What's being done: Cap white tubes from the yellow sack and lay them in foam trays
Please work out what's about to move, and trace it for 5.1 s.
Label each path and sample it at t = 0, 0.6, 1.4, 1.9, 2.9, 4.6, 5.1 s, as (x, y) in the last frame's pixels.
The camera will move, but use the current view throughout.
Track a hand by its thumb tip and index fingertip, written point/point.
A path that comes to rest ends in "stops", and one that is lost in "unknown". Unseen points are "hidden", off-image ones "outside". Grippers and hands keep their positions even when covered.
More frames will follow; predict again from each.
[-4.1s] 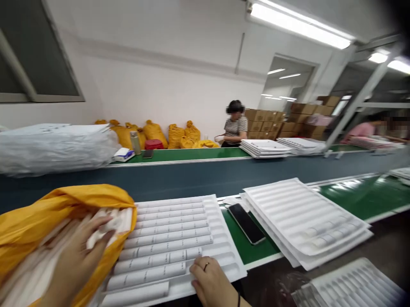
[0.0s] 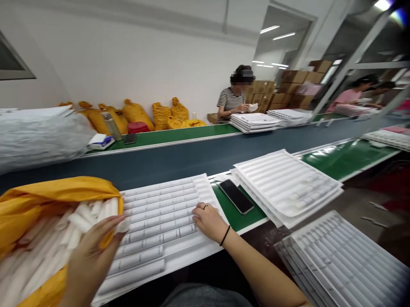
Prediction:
translucent white tube: (121, 226) (139, 227) (155, 240) (154, 246) (160, 245) hidden hidden
white printed cap: (197, 217) (198, 222) (180, 230) (184, 230) (188, 232) (302, 180) (298, 182)
left hand: (127, 231)/(126, 219) (138, 229)/(130, 220) (156, 248)/(157, 231) (155, 255)/(158, 236) (150, 253)/(158, 240) unknown
right hand: (196, 217)/(194, 217) (195, 224)/(190, 225) (193, 232)/(178, 223) (192, 232)/(183, 221) (193, 232)/(187, 224) (304, 187)/(292, 179) (293, 182)/(293, 179)

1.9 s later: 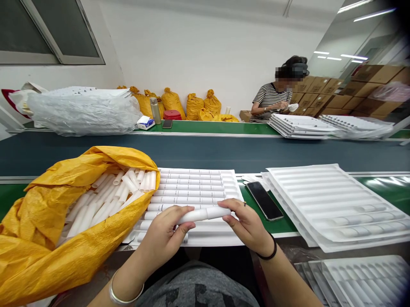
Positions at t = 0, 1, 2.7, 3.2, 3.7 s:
white printed cap: (218, 211) (220, 215) (360, 203) (351, 204) hidden
right hand: (225, 216)/(219, 204) (226, 216)/(219, 209) (361, 212)/(344, 199) (344, 204)/(344, 200) (228, 210)/(221, 205)

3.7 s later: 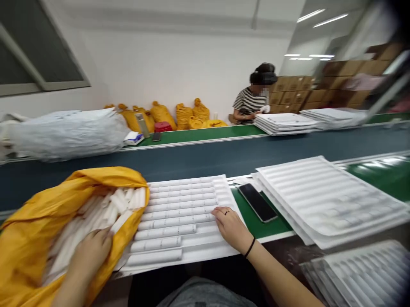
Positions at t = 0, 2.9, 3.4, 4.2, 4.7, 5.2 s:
white printed cap: (209, 217) (331, 194) (311, 196) hidden hidden hidden
translucent white tube: hidden hidden hidden (94, 229) (100, 216) (168, 237)
white printed cap: hidden hidden hidden (218, 210) (228, 222) (198, 233)
right hand: (221, 219)/(214, 215) (329, 204)/(316, 191) (300, 199)/(297, 192) (220, 213)/(218, 209) (226, 227)/(227, 219) (205, 240)/(196, 227)

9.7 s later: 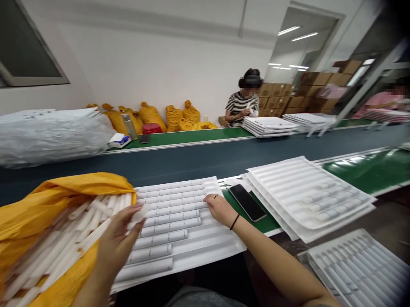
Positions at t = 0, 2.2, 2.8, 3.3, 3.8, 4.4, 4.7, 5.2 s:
translucent white tube: (139, 214) (210, 240) (192, 155) (185, 159) (166, 163) stops
white printed cap: (209, 201) (216, 234) (190, 160) (185, 166) (168, 170) stops
translucent white tube: hidden hidden hidden (76, 253) (53, 250) (142, 221) (143, 226) (179, 189)
white printed cap: hidden hidden hidden hidden (202, 199) (163, 213) (168, 214) (185, 192)
right hand: (211, 205)/(205, 203) (192, 250)/(195, 236) (196, 164)/(197, 163) (196, 167)/(199, 165) (204, 200)/(201, 198) (173, 217)/(161, 211) (175, 219)/(163, 209) (180, 192)/(181, 189)

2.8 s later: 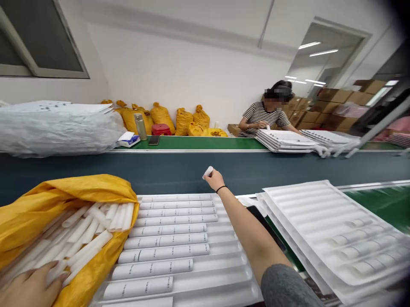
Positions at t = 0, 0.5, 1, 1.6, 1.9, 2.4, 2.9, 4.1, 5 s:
translucent white tube: (209, 171) (203, 173) (238, 177) stops
white printed cap: (206, 177) (202, 181) (235, 183) stops
translucent white tube: hidden (61, 276) (29, 285) (146, 262) (146, 268) (187, 206) (205, 175) (218, 178) (218, 178)
white printed cap: hidden hidden (211, 219) (174, 252) (179, 253) (194, 210) (203, 183) (216, 186) (216, 186)
translucent white tube: hidden hidden hidden hidden hidden hidden (81, 258) hidden outside
right hand: (206, 176)/(208, 175) (206, 179)/(209, 177) (214, 221)/(210, 218) (185, 257)/(171, 249) (187, 260)/(174, 247) (188, 210)/(189, 205) (202, 179)/(205, 177) (185, 264)/(173, 252) (193, 255)/(185, 242)

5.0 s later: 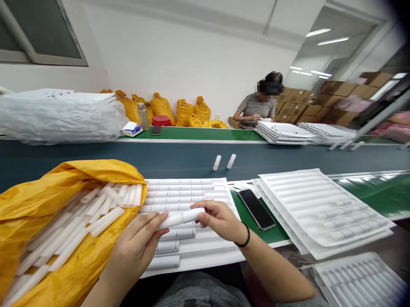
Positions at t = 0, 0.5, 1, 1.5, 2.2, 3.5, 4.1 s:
translucent white tube: (170, 221) (189, 221) (199, 158) stops
white printed cap: (193, 214) (204, 221) (204, 161) (200, 168) stops
translucent white tube: hidden hidden (113, 215) (112, 219) (155, 212) (155, 223) (207, 165)
white printed cap: hidden hidden hidden hidden (183, 205) (176, 215) (204, 172)
left hand: (160, 229)/(167, 215) (165, 236)/(178, 225) (110, 213)/(107, 208) (103, 229)/(105, 222) (145, 223)/(148, 211) (156, 230)/(160, 216) (100, 223)/(102, 217)
right hand: (197, 215)/(190, 209) (191, 229)/(184, 233) (197, 170)/(197, 167) (209, 176)/(209, 177) (182, 211)/(177, 200) (184, 220)/(174, 209) (203, 169)/(206, 169)

